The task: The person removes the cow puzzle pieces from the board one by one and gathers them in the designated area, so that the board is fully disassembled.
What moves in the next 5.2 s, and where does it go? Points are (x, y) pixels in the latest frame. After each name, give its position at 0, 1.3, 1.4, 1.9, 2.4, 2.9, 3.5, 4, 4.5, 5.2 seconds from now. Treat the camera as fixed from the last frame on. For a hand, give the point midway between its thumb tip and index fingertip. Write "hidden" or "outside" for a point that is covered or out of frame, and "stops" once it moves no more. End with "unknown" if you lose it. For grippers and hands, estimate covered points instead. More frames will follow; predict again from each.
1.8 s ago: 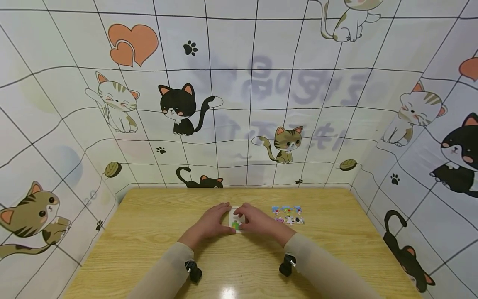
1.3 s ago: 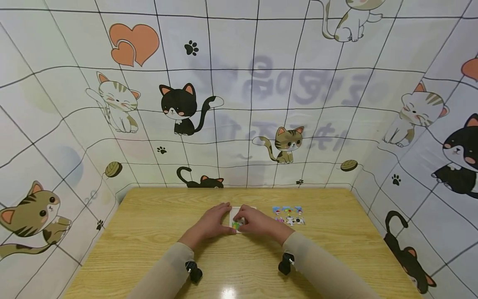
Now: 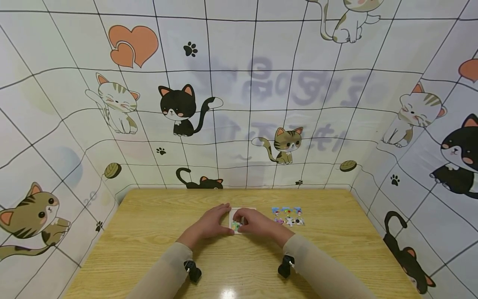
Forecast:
green grass puzzle piece: (236, 226) (239, 224) (240, 224) (249, 224) (265, 223) (276, 224) (280, 228) (280, 231) stops
right hand: (238, 226) (242, 224) (244, 224) (252, 222) (267, 222) (279, 223) (285, 228) (283, 230) stops

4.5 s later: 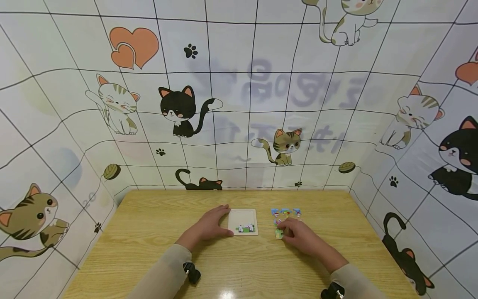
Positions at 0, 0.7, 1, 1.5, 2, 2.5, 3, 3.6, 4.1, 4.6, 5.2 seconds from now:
right hand: (282, 234) (283, 234) (281, 232) (268, 230) (248, 228) (242, 226) (241, 229) stops

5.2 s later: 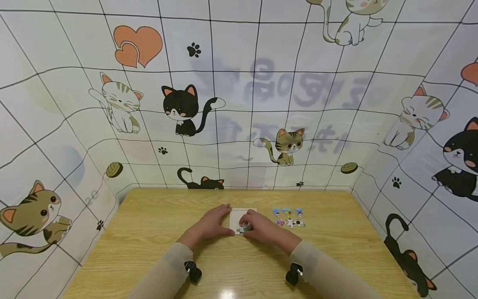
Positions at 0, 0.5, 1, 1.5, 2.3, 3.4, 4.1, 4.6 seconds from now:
green and white cow-leg puzzle piece: (243, 229) (242, 230) (243, 230) (249, 226) (271, 223) (292, 229) (292, 233) (293, 234)
right hand: (244, 231) (244, 232) (245, 232) (250, 228) (271, 224) (291, 231) (293, 235) (293, 237)

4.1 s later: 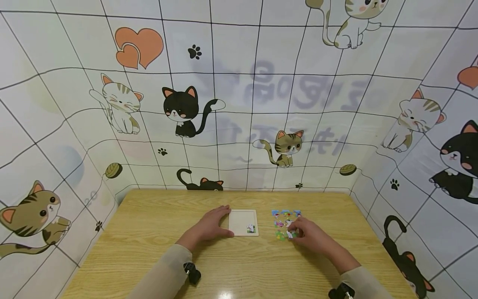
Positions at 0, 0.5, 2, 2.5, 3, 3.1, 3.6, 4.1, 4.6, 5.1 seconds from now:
right hand: (292, 237) (292, 238) (279, 228) (258, 228) (251, 232) (251, 232) (251, 232) (252, 231) (252, 231) (254, 227)

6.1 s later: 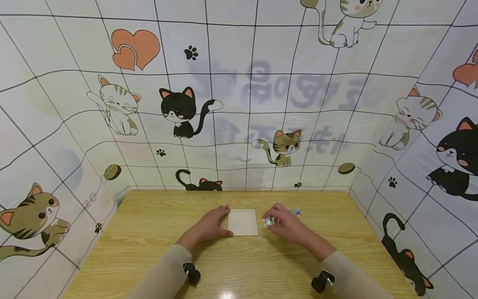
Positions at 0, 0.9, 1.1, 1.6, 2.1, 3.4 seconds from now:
white cow-body corner puzzle piece: (269, 221) (283, 221) (286, 222) (295, 224) (303, 229) (303, 234)
right hand: (267, 224) (282, 223) (286, 223) (295, 226) (303, 231) (304, 236)

